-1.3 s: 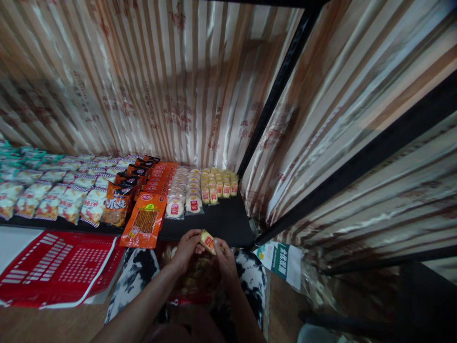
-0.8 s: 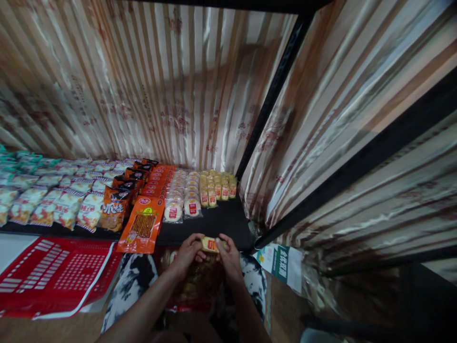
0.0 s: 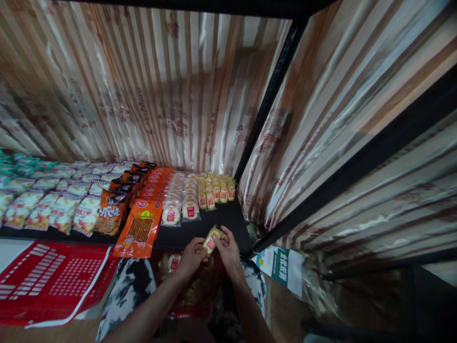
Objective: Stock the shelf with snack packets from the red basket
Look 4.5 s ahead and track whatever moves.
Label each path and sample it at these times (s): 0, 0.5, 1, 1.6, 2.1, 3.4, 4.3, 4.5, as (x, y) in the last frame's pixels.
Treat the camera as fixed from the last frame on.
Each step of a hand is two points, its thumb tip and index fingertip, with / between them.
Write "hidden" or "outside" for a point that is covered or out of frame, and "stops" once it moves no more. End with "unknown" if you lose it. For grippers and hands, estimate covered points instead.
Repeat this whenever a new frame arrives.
small yellow snack packet with red label: (211, 241) (216, 232) (221, 225) (224, 218) (225, 211) (219, 198) stops
left hand: (211, 248)/(207, 244) (215, 241)/(212, 237) (215, 239)/(217, 232) (213, 232)/(219, 223) (214, 222)/(217, 212) stops
right hand: (214, 236)/(220, 227) (217, 235)/(220, 232) (218, 232)/(224, 226) (221, 223)/(226, 217) (222, 214)/(227, 209) (219, 203)/(223, 196) (218, 205)/(221, 202) unknown

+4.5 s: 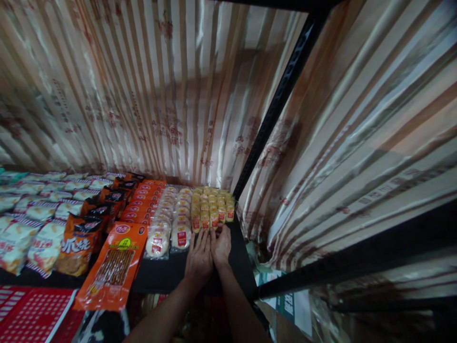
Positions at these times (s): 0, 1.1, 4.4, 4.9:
left hand: (209, 251)/(213, 234) (212, 259)/(216, 243) unknown

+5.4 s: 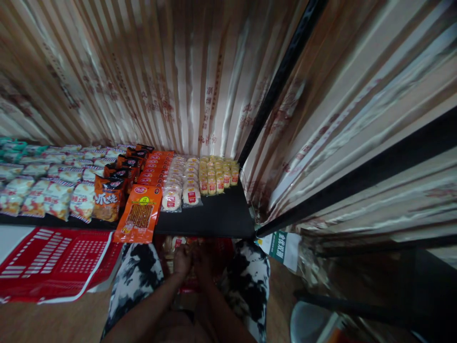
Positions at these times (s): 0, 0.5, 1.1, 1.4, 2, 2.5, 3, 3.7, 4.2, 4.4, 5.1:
small yellow snack packet with red label: hidden (194, 250) (197, 250) (197, 251) (194, 253) (195, 255) (198, 251) (200, 249) (200, 250) (201, 248) (210, 247)
left hand: (188, 252)/(189, 251) (188, 253)/(190, 248) (189, 252)/(190, 247) (188, 252)/(190, 248) (186, 249)/(189, 247) (188, 251)/(188, 249) (189, 248)/(192, 245) (191, 243)/(193, 246) (193, 243)/(194, 244) (191, 242)/(195, 244) (208, 252)/(208, 249)
right hand: (192, 248)/(191, 248) (202, 253)/(196, 248) (208, 253)/(199, 246) (209, 253)/(200, 248) (209, 256)/(198, 247) (207, 260)/(199, 248) (208, 256)/(202, 247) (209, 253)/(204, 243) (209, 248)/(206, 239) (210, 246)/(209, 238) (213, 237)/(215, 228)

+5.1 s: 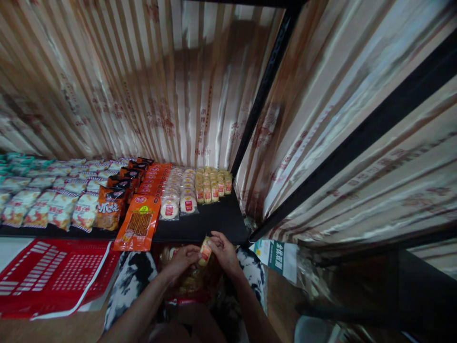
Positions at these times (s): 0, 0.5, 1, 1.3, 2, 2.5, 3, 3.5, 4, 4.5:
small yellow snack packet with red label: (206, 252) (208, 232) (215, 223) (222, 221) (225, 211) (228, 204) (227, 195) (224, 193) stops
left hand: (204, 255)/(204, 254) (208, 237)/(206, 235) (211, 235)/(213, 227) (213, 231)/(218, 225) (219, 217)/(222, 204) (219, 212)/(220, 202) stops
right hand: (209, 241)/(211, 234) (212, 237)/(210, 232) (214, 232)/(217, 224) (219, 227)/(223, 221) (223, 215)/(227, 211) (224, 207)/(230, 203) (224, 197)/(230, 194) (224, 198)/(228, 193) (223, 198)/(224, 196) (223, 198)/(224, 197)

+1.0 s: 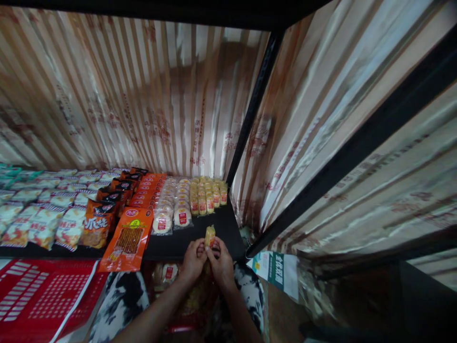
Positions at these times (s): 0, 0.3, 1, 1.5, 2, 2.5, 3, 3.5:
small yellow snack packet with red label: (210, 237) (217, 235) (221, 223) (223, 215) (222, 206) (219, 204) stops
left hand: (206, 251)/(207, 242) (208, 246)/(213, 239) (213, 230)/(217, 217) (214, 224)/(215, 213) stops
right hand: (209, 247)/(212, 238) (213, 241)/(218, 235) (218, 228)/(223, 224) (219, 219)/(225, 215) (219, 209)/(225, 205) (219, 209)/(223, 203) (218, 209)/(219, 207) (218, 209)/(219, 208)

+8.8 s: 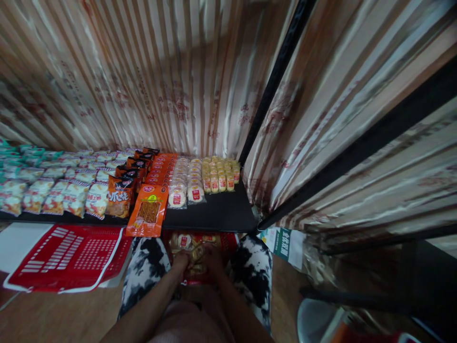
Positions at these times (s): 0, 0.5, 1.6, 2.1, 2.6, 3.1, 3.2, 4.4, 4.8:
small yellow snack packet with red label: hidden (200, 253) (203, 251) (206, 250) (208, 246) (210, 237) (210, 236) (218, 222) (223, 217)
right hand: (206, 252)/(200, 247) (210, 252)/(204, 244) (211, 244)/(211, 240) (211, 237)/(210, 237) (212, 231)/(211, 234) (218, 228)/(218, 236) (219, 229)/(219, 236) (225, 228)/(222, 225) (224, 226)/(226, 218)

